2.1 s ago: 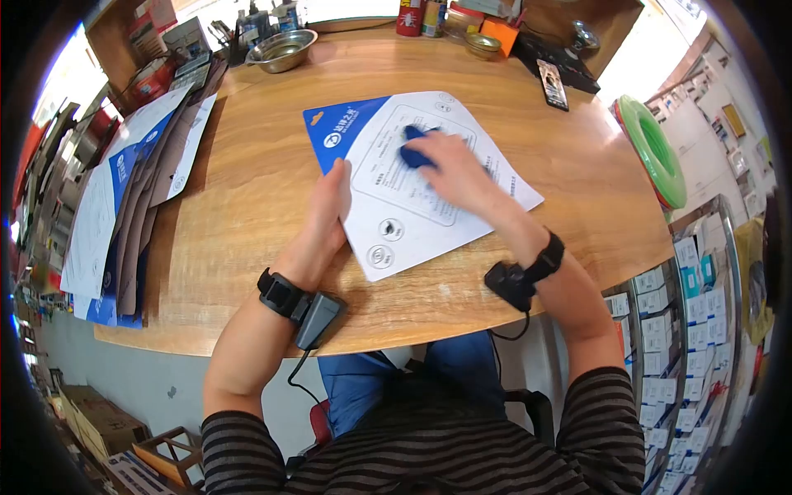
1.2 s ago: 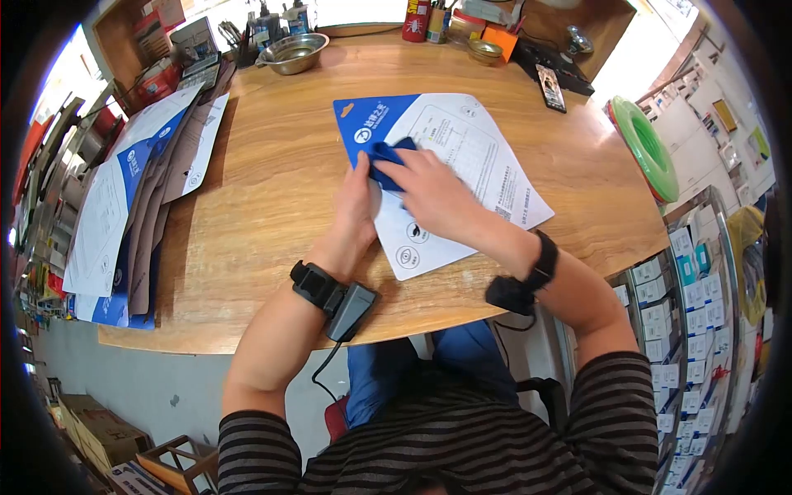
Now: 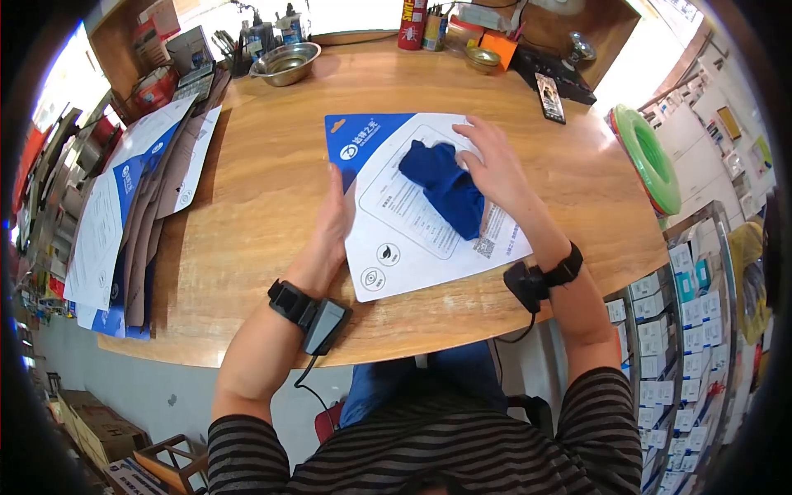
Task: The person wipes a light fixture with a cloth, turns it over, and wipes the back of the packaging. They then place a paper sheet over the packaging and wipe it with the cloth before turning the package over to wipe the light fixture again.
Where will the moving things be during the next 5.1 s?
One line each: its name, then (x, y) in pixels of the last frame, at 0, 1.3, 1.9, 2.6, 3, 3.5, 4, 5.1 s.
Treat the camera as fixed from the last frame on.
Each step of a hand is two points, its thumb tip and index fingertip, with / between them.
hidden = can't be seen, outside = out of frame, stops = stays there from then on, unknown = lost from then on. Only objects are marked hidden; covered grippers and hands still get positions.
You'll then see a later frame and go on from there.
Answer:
blue and white light fixture package: (426, 198) (421, 188) (418, 190) (419, 193) (418, 190) (417, 187) (416, 190) (408, 176)
dark blue cloth: (444, 184) (472, 142) (423, 205) (357, 117) (468, 146) (402, 171) (464, 181) (410, 236)
left hand: (335, 160)/(390, 164) (339, 161)/(379, 164) (338, 160)/(385, 166) (363, 166)/(375, 163) (357, 168)/(367, 161) (347, 164)/(368, 166) (347, 165)/(368, 164) (335, 160)/(363, 159)
right hand: (453, 155)/(452, 129) (465, 139)/(458, 121) (441, 227)/(414, 213) (356, 139)/(336, 123) (465, 168)/(447, 151) (413, 204)/(387, 187) (458, 215)/(440, 188) (430, 276)/(406, 266)

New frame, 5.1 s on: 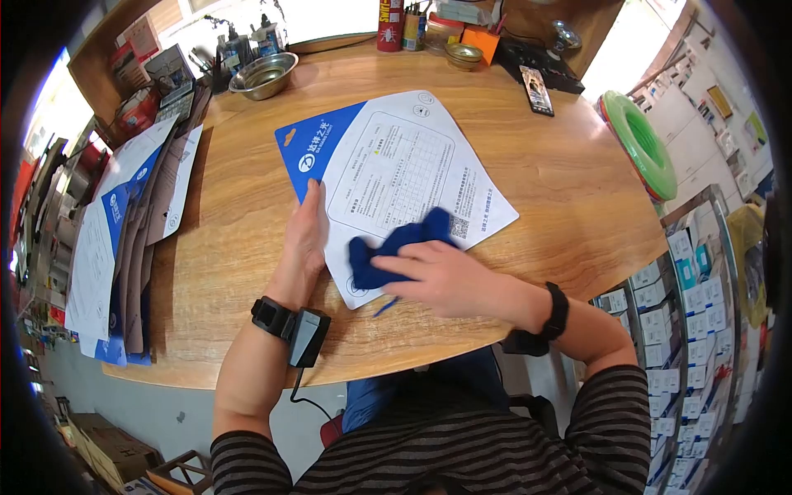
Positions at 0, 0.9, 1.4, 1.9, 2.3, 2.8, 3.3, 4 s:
blue and white light fixture package: (391, 186) (376, 194) (385, 193) (381, 195) (389, 193) (392, 195) (404, 208) (406, 211)
dark blue cloth: (396, 249) (324, 162) (462, 191) (381, 177) (444, 195) (466, 163) (507, 225) (443, 132)
left hand: (315, 176)/(344, 172) (289, 171)/(341, 167) (290, 170)/(344, 163) (289, 172)/(343, 166) (308, 167)/(348, 168) (321, 171)/(341, 170) (347, 189)/(351, 179) (351, 190)/(356, 180)
right hand: (419, 289)/(394, 280) (340, 180)/(319, 178) (469, 209)/(449, 198) (387, 210)/(367, 200) (446, 223)/(430, 212) (464, 165)/(453, 151) (507, 240)/(498, 225) (438, 129)/(427, 121)

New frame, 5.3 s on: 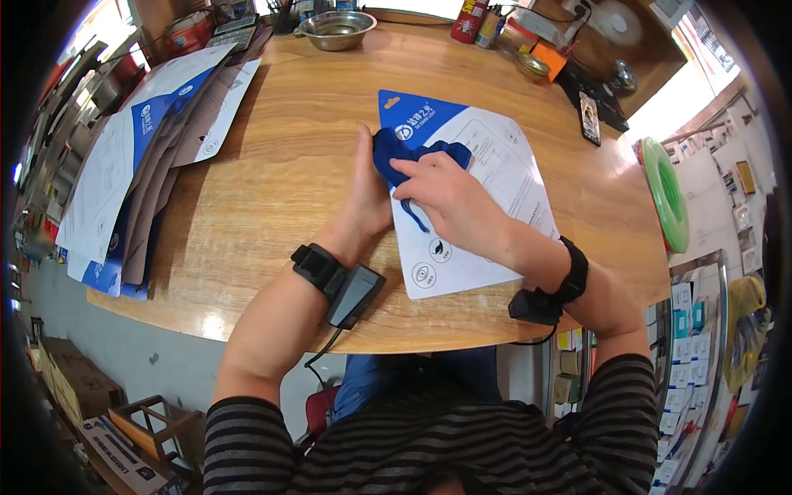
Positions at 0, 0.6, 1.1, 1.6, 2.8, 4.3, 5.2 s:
blue and white light fixture package: (465, 193) (453, 173) (447, 164) (446, 162) (439, 157) (436, 169) (449, 179)
dark blue cloth: (411, 160) (469, 249) (501, 210) (456, 173) (452, 198) (469, 135) (448, 105)
left hand: (354, 122)/(423, 132) (381, 131)/(411, 139) (370, 129)/(403, 135) (369, 126)/(403, 134) (352, 121)/(392, 121) (343, 125)/(396, 118) (362, 122)/(412, 127)
right hand: (418, 203)/(403, 194) (484, 291)/(477, 286) (501, 240)/(494, 232) (467, 205)/(453, 187) (465, 229)/(443, 217) (471, 146)/(458, 124) (450, 101)/(435, 86)

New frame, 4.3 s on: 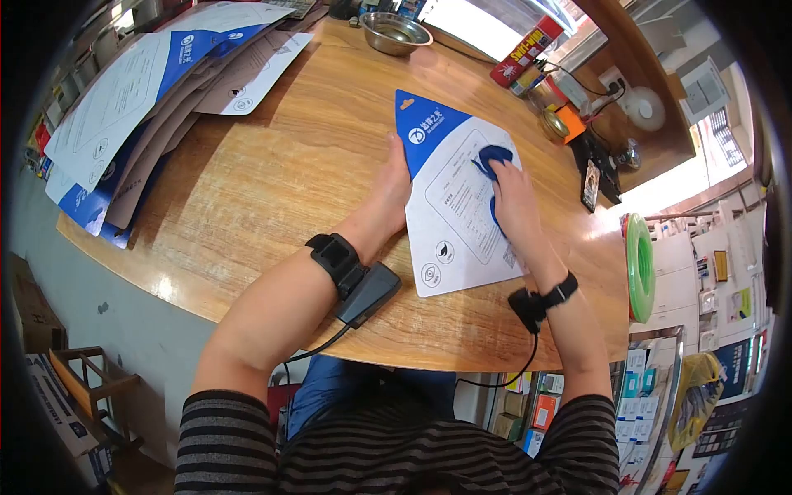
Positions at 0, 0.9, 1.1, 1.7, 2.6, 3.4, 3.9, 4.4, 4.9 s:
blue and white light fixture package: (465, 200) (473, 213) (474, 212) (480, 209) (472, 194) (478, 195) (481, 215) (481, 236) (487, 229)
dark blue cloth: (496, 177) (487, 144) (511, 184) (440, 177) (466, 169) (435, 170) (506, 148) (510, 225) (565, 297)
left hand: (394, 131)/(441, 142) (413, 135)/(452, 155) (413, 135)/(451, 153) (406, 129)/(455, 153) (407, 124)/(456, 148) (394, 118)/(454, 151) (439, 143)/(459, 159) (443, 161)/(465, 185) (444, 157)/(461, 183)
right hand: (495, 187)/(490, 164) (489, 141)/(481, 123) (514, 187)/(510, 167) (450, 202)/(431, 185) (471, 209)/(458, 179) (439, 196)/(425, 183) (505, 139)/(496, 119) (500, 258)/(493, 234) (555, 303)/(559, 287)

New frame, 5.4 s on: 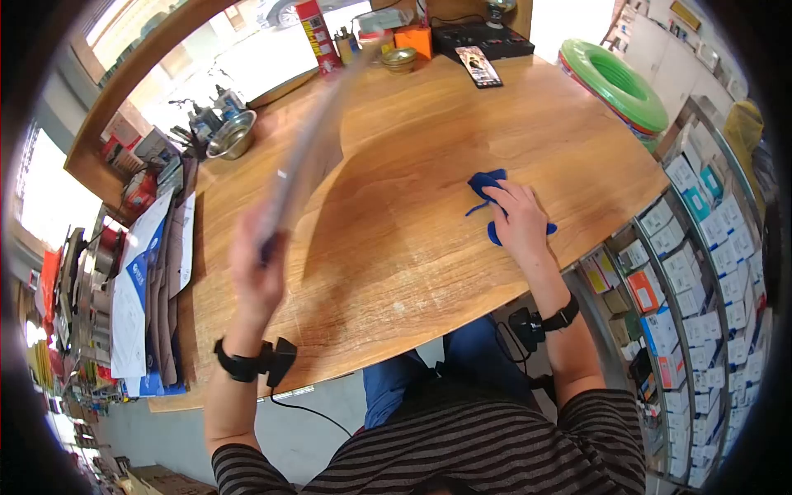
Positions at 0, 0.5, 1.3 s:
blue and white light fixture package: (309, 155) (396, 243) (408, 242)
dark blue cloth: (499, 200) (511, 209) (466, 116)
left hand: (280, 240)/(274, 216) (411, 326)/(437, 294) (378, 198)/(360, 177)
right hand: (496, 205)/(489, 190) (508, 195)/(504, 182) (472, 109)/(463, 99)

